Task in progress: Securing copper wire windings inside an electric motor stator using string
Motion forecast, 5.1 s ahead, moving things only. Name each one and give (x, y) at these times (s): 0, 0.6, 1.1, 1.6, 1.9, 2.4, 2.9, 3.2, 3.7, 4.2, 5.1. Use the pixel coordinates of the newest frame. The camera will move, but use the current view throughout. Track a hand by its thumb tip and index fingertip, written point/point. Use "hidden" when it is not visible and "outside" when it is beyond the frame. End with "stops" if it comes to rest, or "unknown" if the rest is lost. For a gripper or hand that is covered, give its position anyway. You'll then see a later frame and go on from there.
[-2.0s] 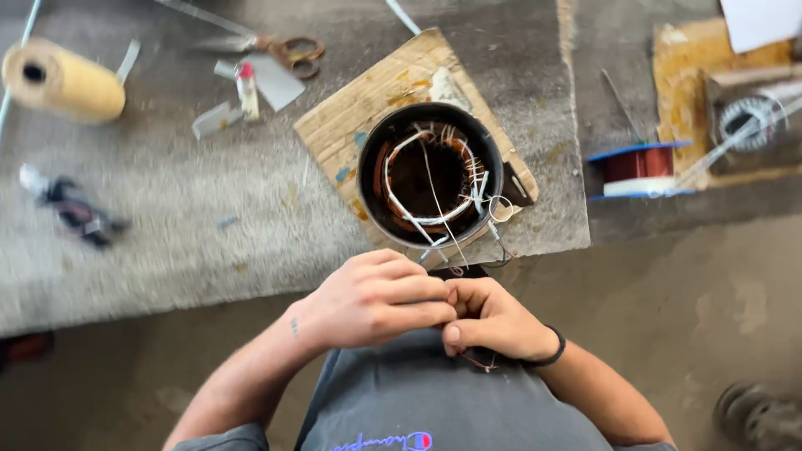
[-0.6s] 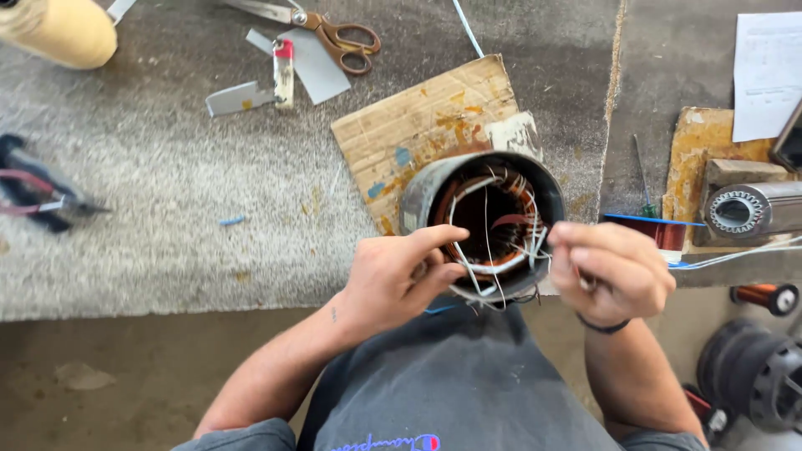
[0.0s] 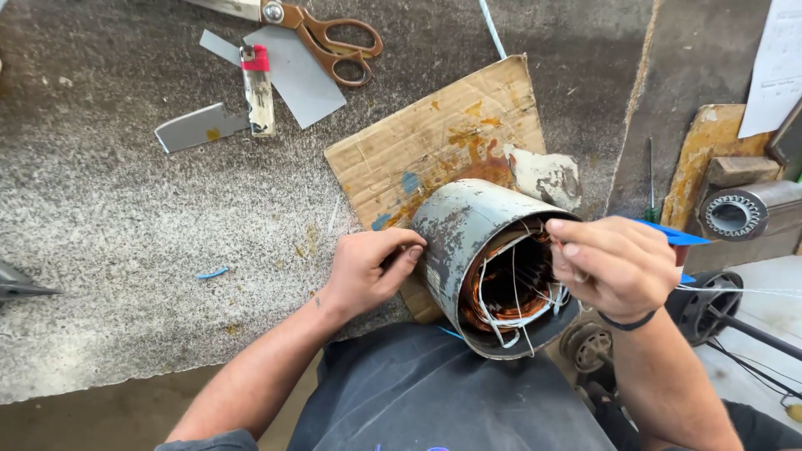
white lacing string: (519, 307) (535, 321) (520, 334) (588, 289) (500, 331) (505, 311) (589, 416) outside outside outside (474, 424)
copper wire lacing needle: (533, 233) hidden hidden hidden hidden (548, 374) (551, 444) outside outside outside outside
left hand: (417, 248)/(423, 245) (421, 260)/(426, 252) (525, 296)/(511, 290) (495, 262)/(500, 290) (540, 322)/(524, 337) (548, 395)/(541, 398) outside outside outside (518, 440)/(522, 444) outside
right hand: (557, 258)/(570, 254) (544, 229)/(557, 229) (539, 226)/(542, 218) (623, 311)/(622, 284) (556, 333)/(549, 320) (551, 315)/(560, 309) outside (541, 423)/(533, 435) outside outside (542, 225)/(540, 199)

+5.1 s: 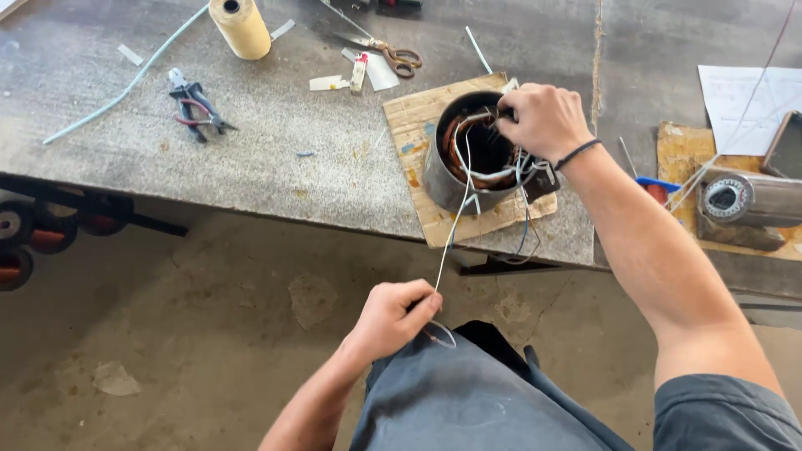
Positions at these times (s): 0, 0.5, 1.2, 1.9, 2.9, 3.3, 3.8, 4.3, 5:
white lacing string: (447, 248) (458, 248) (489, 269) (486, 251) (510, 288) (554, 269) (549, 247) (490, 173) (488, 168)
copper wire lacing needle: (432, 336) (451, 336) (507, 380) hidden (575, 357) (610, 322) (587, 266) (499, 81) (479, 101)
left hand: (439, 298)/(431, 312) (448, 324)/(442, 339) (482, 365)/(480, 384) (460, 368)/(450, 382) (560, 375)/(571, 364) (579, 316)/(594, 308) (564, 286)/(568, 270) (458, 189)/(466, 185) (450, 162)/(458, 158)
right hand: (502, 114)/(503, 105) (479, 124)/(474, 109) (486, 119)/(480, 108) (519, 215)/(514, 212) (574, 356)/(551, 356) (606, 334)/(620, 330) (603, 272)/(616, 273) (505, 91)/(513, 96) (487, 103)/(491, 107)

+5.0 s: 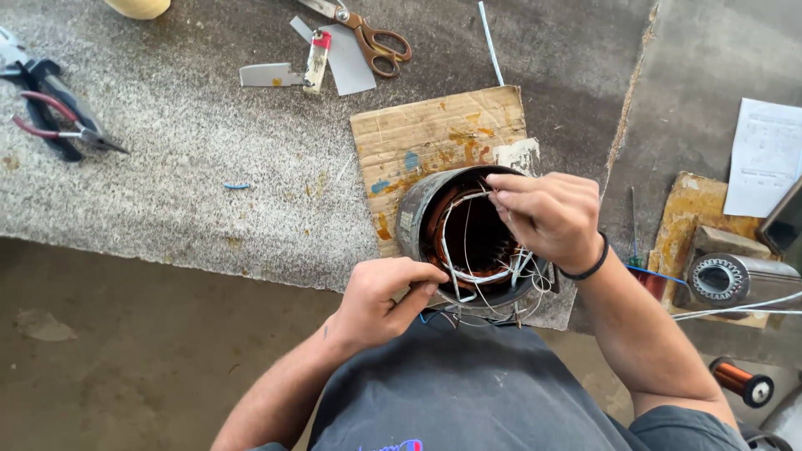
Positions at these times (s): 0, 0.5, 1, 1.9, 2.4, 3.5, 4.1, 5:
white lacing string: (482, 294) (501, 299) (503, 275) (497, 272) (502, 298) (519, 295) (448, 376) (515, 394)
left hand: (435, 279)/(447, 279) (443, 267)/(454, 261) (449, 231)/(448, 218) (467, 212)/(451, 225) (466, 255)/(464, 256) (507, 385)/(500, 384) outside (541, 448)/outside
right hand: (496, 194)/(500, 203) (485, 180)/(486, 184) (466, 178)/(480, 176) (481, 184)/(482, 185) (532, 345)/(532, 333) (505, 358)/(520, 343) (433, 403)/(439, 383) outside

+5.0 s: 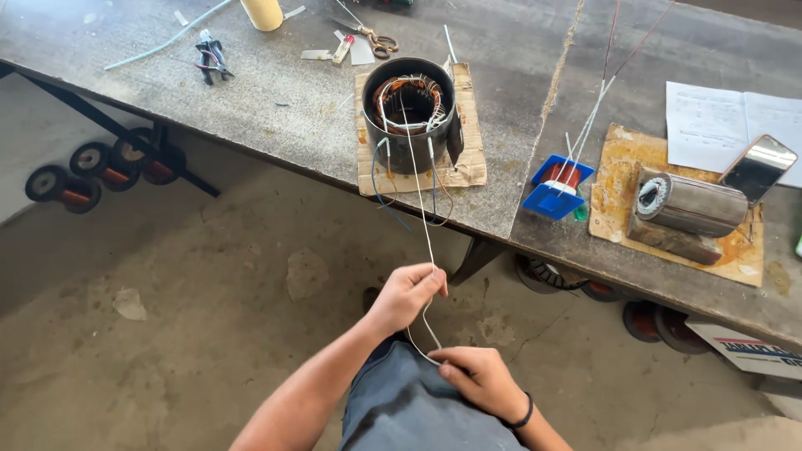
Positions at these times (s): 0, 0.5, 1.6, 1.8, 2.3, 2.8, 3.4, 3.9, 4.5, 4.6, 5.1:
white lacing string: (425, 225) (414, 225) (374, 87) (374, 79) (406, 101) (390, 80) (384, 83) (375, 78) (379, 82) (381, 82) (403, 92)
copper wire lacing needle: hidden hidden hidden hidden (419, 84) (394, 50) (382, 64) (374, 50) (375, 52) (377, 48) (389, 45)
left hand: (441, 272)/(440, 295) (428, 291)/(430, 314) (332, 109)/(341, 116) (345, 92)/(347, 96) (385, 92)/(388, 89) (378, 99)/(387, 108) (371, 100)/(387, 113) (371, 104)/(387, 117) (372, 109)/(388, 118) (373, 108)/(387, 117) (392, 71)/(396, 60)
right hand: (442, 370)/(432, 364) (456, 317)/(449, 305) (353, 167)/(361, 157) (359, 148)/(354, 140) (427, 83)/(434, 85) (401, 59)/(396, 62) (382, 69)/(389, 82) (373, 55)/(382, 68) (376, 57)/(385, 71) (378, 55)/(386, 69) (396, 54)/(397, 65)

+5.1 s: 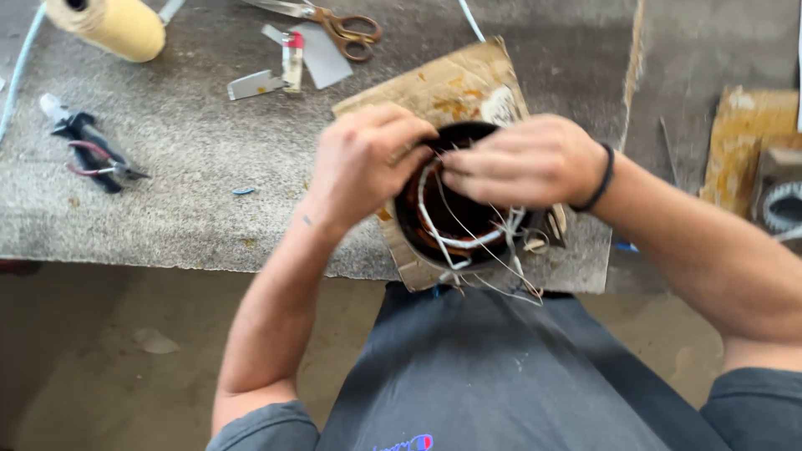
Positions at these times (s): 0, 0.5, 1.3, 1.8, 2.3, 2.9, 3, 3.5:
white lacing string: (501, 261) (506, 262) (489, 261) (491, 267) (492, 265) (481, 279) (479, 281) (462, 181)
copper wire lacing needle: (437, 154) hidden hidden hidden hidden (457, 188) (465, 193) (566, 387)
left hand: (426, 148)/(429, 130) (437, 131)/(434, 135) (406, 178)/(399, 142) (409, 181)/(401, 141) (424, 166)/(418, 147) (440, 165)/(436, 162) (442, 171)/(437, 170) (413, 190)/(393, 176)
right hand: (465, 184)/(458, 182) (445, 143)/(443, 135) (435, 133)/(443, 141) (431, 139)/(443, 147) (459, 153)/(467, 166) (483, 215)/(494, 231) (492, 226)/(505, 243) (638, 412)/(604, 401)

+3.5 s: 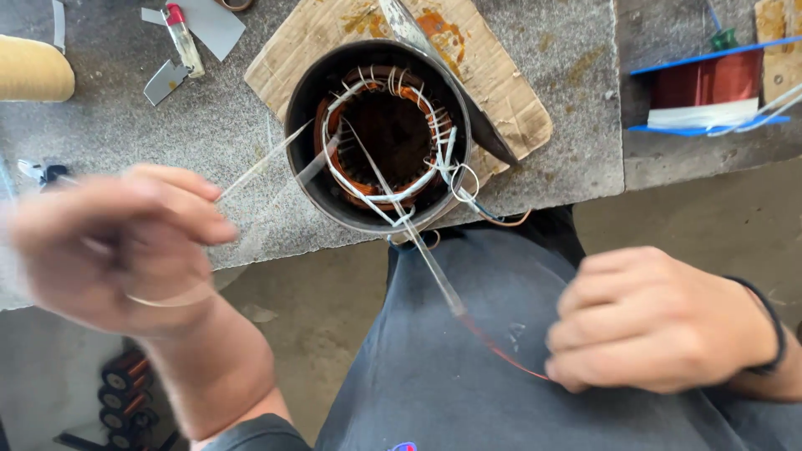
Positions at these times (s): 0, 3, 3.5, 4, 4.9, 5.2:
white lacing string: (257, 169) (548, 315) (462, 289) (409, 292) (347, 210) (345, 215)
copper wire lacing needle: (499, 353) hidden (562, 366) (458, 344) (301, 134) (294, 141)
left hand: (182, 209)/(179, 191) (386, 289)/(394, 284) (541, 402)/(536, 382) (430, 340)/(425, 335) (325, 211)/(335, 221) (332, 203)/(341, 209)
right hand: (578, 377)/(552, 360) outside (542, 322)/(535, 313) (491, 356)/(492, 359) (328, 148)/(330, 156) (317, 149)/(317, 152)

